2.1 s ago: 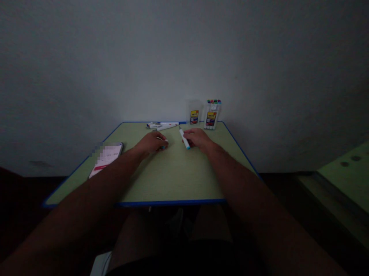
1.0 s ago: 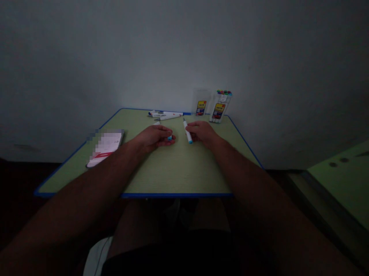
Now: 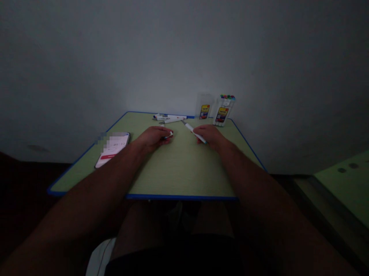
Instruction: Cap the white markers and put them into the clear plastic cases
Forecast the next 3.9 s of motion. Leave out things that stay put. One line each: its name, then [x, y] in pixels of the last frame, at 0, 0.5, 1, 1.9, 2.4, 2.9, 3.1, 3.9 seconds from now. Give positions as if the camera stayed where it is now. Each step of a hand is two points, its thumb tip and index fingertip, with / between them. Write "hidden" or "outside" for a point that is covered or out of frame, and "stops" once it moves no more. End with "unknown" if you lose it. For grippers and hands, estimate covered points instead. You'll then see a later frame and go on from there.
white marker with blue end: [195, 133] [193, 133] [189, 137] [187, 139] [187, 137] [189, 134] [189, 134] [183, 130]
left hand: [171, 135]/[171, 132] [170, 133]/[168, 130] [170, 133]/[168, 131] [175, 138]/[174, 136] [176, 137]/[174, 134] [178, 137]/[178, 129] [178, 137]/[178, 130] [172, 133]/[170, 129]
right hand: [192, 131]/[192, 133] [192, 133]/[194, 135] [191, 138]/[191, 138] [189, 141]/[188, 140] [189, 138]/[192, 137] [191, 137]/[192, 135] [191, 136]/[192, 135] [188, 134]/[192, 127]

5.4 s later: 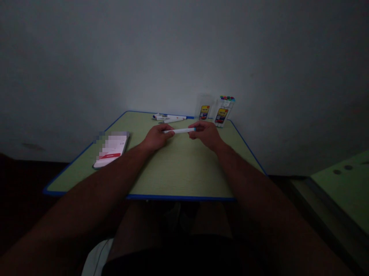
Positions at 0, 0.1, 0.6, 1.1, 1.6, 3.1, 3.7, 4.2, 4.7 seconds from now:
white marker with blue end: [184, 130] [183, 129] [184, 129] [185, 130] [179, 129] [211, 100] [211, 91] [199, 106] [198, 108]
white cap with blue end: [168, 132] [168, 131] [168, 132] [171, 128] [171, 122] [195, 105] hidden hidden hidden
right hand: [187, 134]/[189, 128] [186, 134]/[187, 128] [188, 131]/[190, 127] [192, 134]/[190, 133] [191, 133]/[189, 128] [227, 91]/[228, 94] [219, 78]/[218, 77] [203, 96]/[202, 94] [204, 95]/[202, 94]

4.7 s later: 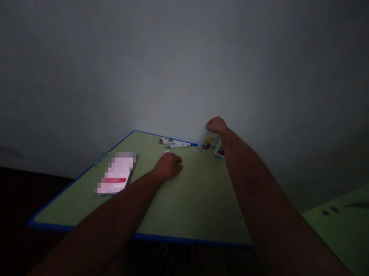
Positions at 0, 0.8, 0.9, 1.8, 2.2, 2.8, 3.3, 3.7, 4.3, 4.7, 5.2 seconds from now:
white marker with pink end: [179, 146] [179, 146] [179, 146] [179, 146] [179, 146] [179, 146] [179, 146] [179, 146] [177, 148] [185, 155] [200, 167]
left hand: [181, 166]/[181, 162] [181, 165]/[181, 162] [181, 165]/[180, 162] [181, 165]/[180, 162] [181, 165]/[180, 162] [181, 165]/[180, 162] [179, 163]/[177, 160] [164, 157]/[162, 155] [164, 158]/[161, 152] [164, 158]/[162, 152] [167, 158]/[167, 153]
right hand: [209, 127]/[208, 126] [213, 133]/[211, 133] [213, 133]/[211, 133] [230, 138]/[229, 132] [230, 142]/[231, 129] [229, 143]/[230, 130] [210, 152]/[207, 148] [191, 159]/[190, 155] [181, 150]/[178, 146] [189, 157]/[188, 157] [199, 167]/[198, 166]

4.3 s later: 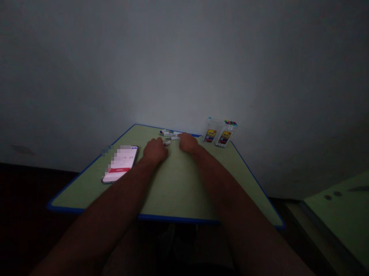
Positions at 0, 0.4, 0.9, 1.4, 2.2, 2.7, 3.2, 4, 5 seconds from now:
white marker with pink end: [178, 139] [186, 146] [200, 157] [203, 156] [203, 156] [203, 156] [204, 156] [202, 155] [198, 156]
white cap with pink end: [167, 143] [167, 143] [171, 146] [171, 147] [180, 151] [180, 150] [180, 151] [180, 150] [178, 147]
left hand: [165, 149]/[162, 143] [165, 149]/[163, 144] [168, 149]/[168, 144] [171, 149]/[169, 148] [179, 153]/[178, 150] [178, 153]/[178, 150] [179, 153]/[178, 150] [179, 152]/[178, 150] [177, 150]/[177, 146]
right hand: [182, 141]/[178, 138] [189, 147]/[188, 147] [199, 156]/[198, 155] [199, 154]/[201, 158] [196, 153]/[201, 156] [199, 152]/[198, 157] [197, 151]/[202, 157] [196, 153]/[198, 156] [196, 157]/[197, 157]

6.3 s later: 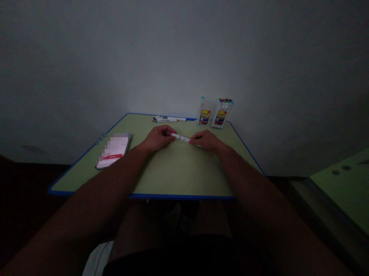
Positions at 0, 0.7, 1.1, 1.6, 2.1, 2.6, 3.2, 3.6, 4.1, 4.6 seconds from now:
white marker with pink end: [189, 140] [190, 143] [190, 145] [190, 145] [190, 142] [189, 142] [183, 136] [184, 136] [186, 136] [187, 132]
white cap with pink end: [175, 136] [175, 136] [175, 137] [173, 137] [174, 135] [172, 134] [167, 132] [168, 133] [170, 133] [174, 131]
right hand: [189, 143]/[190, 144] [189, 144]/[190, 144] [186, 145]/[188, 146] [188, 143]/[188, 145] [189, 139]/[189, 143] [189, 138]/[188, 141] [190, 135]/[188, 136] [193, 139]/[191, 138] [195, 139]/[193, 137] [195, 135]/[192, 133]

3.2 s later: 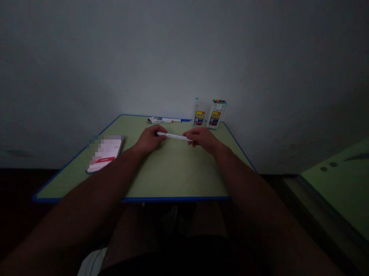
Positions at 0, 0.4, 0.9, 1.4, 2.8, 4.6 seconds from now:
white marker with pink end: [178, 137] [179, 137] [181, 137] [182, 133] [176, 138] [212, 92]
white cap with pink end: [161, 133] [162, 134] [164, 135] [168, 133] [168, 139] [204, 102]
left hand: [167, 137]/[166, 134] [167, 138]/[167, 134] [169, 138]/[167, 135] [174, 138]/[173, 132] [174, 140]/[175, 137] [172, 142]/[171, 137]
right hand: [184, 136]/[183, 137] [188, 140]/[186, 139] [190, 140]/[188, 138] [190, 136]/[187, 134] [180, 139]/[180, 137] [222, 79]/[224, 77]

